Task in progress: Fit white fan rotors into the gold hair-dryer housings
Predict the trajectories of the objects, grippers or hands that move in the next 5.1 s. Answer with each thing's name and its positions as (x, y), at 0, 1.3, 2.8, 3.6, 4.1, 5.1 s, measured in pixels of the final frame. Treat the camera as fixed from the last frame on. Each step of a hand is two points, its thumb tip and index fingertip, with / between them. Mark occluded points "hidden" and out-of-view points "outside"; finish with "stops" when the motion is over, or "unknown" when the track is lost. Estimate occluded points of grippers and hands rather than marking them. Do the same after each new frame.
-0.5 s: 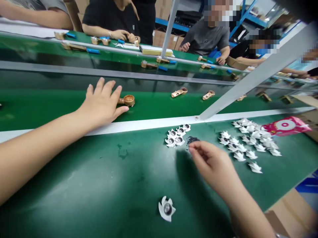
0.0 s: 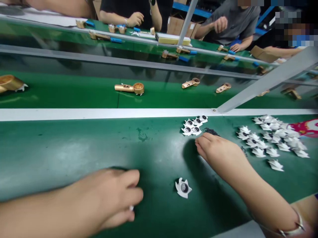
gold hair-dryer housing: (191, 83) (191, 83) (178, 105) (171, 103) (85, 78) (85, 78)
white fan rotor: hidden (161, 120) (191, 110) (172, 113) (155, 105) (101, 79)
white fan rotor: (183, 188) (183, 188) (183, 188) (183, 188) (183, 188) (175, 166)
right hand: (200, 144)/(200, 148) (168, 139)/(161, 128) (183, 130)/(189, 116) (202, 116)/(197, 110) (210, 145)/(203, 145) (184, 164)/(180, 165)

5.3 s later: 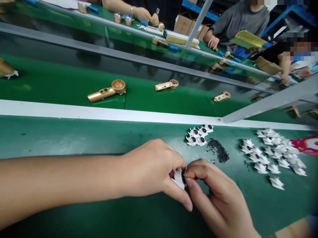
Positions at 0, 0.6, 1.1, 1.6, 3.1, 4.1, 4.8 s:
gold hair-dryer housing: (167, 85) (167, 85) (168, 88) (181, 124) (176, 131) (171, 138) (119, 79)
white fan rotor: (179, 178) (216, 136) (198, 130) (193, 136) (186, 138) (179, 147) (117, 103)
left hand: (194, 212)/(173, 183) (221, 119)/(213, 127) (169, 100)/(162, 91) (174, 134)/(171, 135) (162, 137)/(171, 128) (170, 140)/(169, 144) (149, 78)/(136, 67)
right hand: (189, 177)/(186, 184) (198, 137)/(206, 116) (197, 137)/(203, 129) (190, 138)/(196, 134) (190, 135)/(193, 127) (185, 148)/(194, 118) (193, 134)/(194, 120)

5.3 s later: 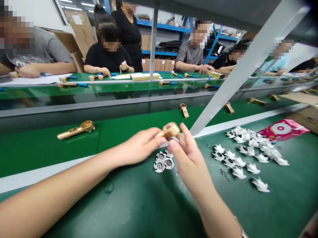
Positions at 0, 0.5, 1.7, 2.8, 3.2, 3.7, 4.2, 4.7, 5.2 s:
gold hair-dryer housing: (168, 132) (176, 144) (122, 163) (101, 182) (113, 132) (75, 140) stops
gold hair-dryer housing: (184, 110) (184, 110) (184, 110) (184, 110) (184, 110) (134, 118) (123, 135) (132, 137) (141, 147)
white fan rotor: (160, 166) (158, 164) (139, 162) (137, 159) hidden hidden hidden hidden (93, 134)
white fan rotor: hidden hidden hidden hidden hidden hidden (171, 149) (172, 144) (153, 156)
left hand: (162, 135)/(160, 140) (162, 174)/(156, 163) (143, 171)/(146, 157) (140, 157)/(135, 147) (104, 113)/(104, 116) (126, 123)/(130, 133) (131, 134)/(131, 138) (140, 143)/(134, 151) (144, 156)/(143, 163)
right hand: (170, 142)/(177, 127) (185, 136)/(185, 127) (155, 173)/(152, 148) (140, 171)/(138, 147) (126, 121)/(131, 119) (132, 129)/(136, 130) (178, 151)/(168, 143) (172, 150)/(170, 142) (153, 163)/(155, 139)

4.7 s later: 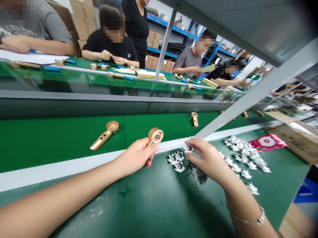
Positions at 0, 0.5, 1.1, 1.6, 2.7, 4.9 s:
gold hair-dryer housing: (154, 138) (169, 150) (173, 159) (172, 166) (79, 132) (79, 132)
white fan rotor: (188, 148) (180, 160) (178, 167) (180, 174) (101, 138) (101, 138)
left hand: (160, 145)/(153, 152) (167, 158)/(164, 165) (160, 166)/(158, 168) (155, 168)/(153, 171) (213, 157)/(204, 132) unknown
right hand: (187, 153)/(184, 145) (178, 166)/(178, 143) (172, 172)/(176, 143) (173, 181)/(172, 147) (244, 190)/(265, 168) (197, 190)/(191, 183)

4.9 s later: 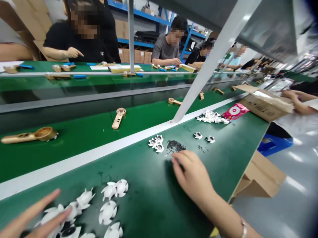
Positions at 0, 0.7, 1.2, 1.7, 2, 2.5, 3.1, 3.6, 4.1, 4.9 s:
gold hair-dryer housing: (118, 118) (118, 118) (118, 118) (118, 118) (118, 118) (62, 135) (102, 162) (112, 152) (122, 137) (102, 135)
white fan rotor: (121, 188) (121, 182) (114, 166) (97, 155) (92, 151) outside (69, 155) (79, 148) (109, 125) hidden
right hand: (171, 163)/(167, 159) (179, 164)/(177, 165) (133, 152)/(131, 158) (113, 153)/(108, 157) (114, 159)/(97, 153) (71, 131)/(67, 127) (95, 170)/(83, 144) (98, 161)/(97, 139) (106, 125)/(114, 125) (177, 160)/(173, 160)

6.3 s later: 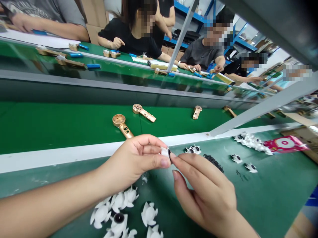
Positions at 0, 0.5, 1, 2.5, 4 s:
gold hair-dryer housing: (144, 112) (158, 124) (176, 137) (166, 142) (134, 120)
white fan rotor: (166, 155) (136, 106) (160, 138) (157, 143) hidden
left hand: (172, 161)/(168, 149) (137, 102)/(136, 98) (166, 143)/(159, 137) (159, 133)/(163, 136) unknown
right hand: (183, 174)/(174, 162) (138, 115)/(142, 111) (182, 153)/(178, 151) (177, 156)/(174, 145) (218, 179)/(211, 178)

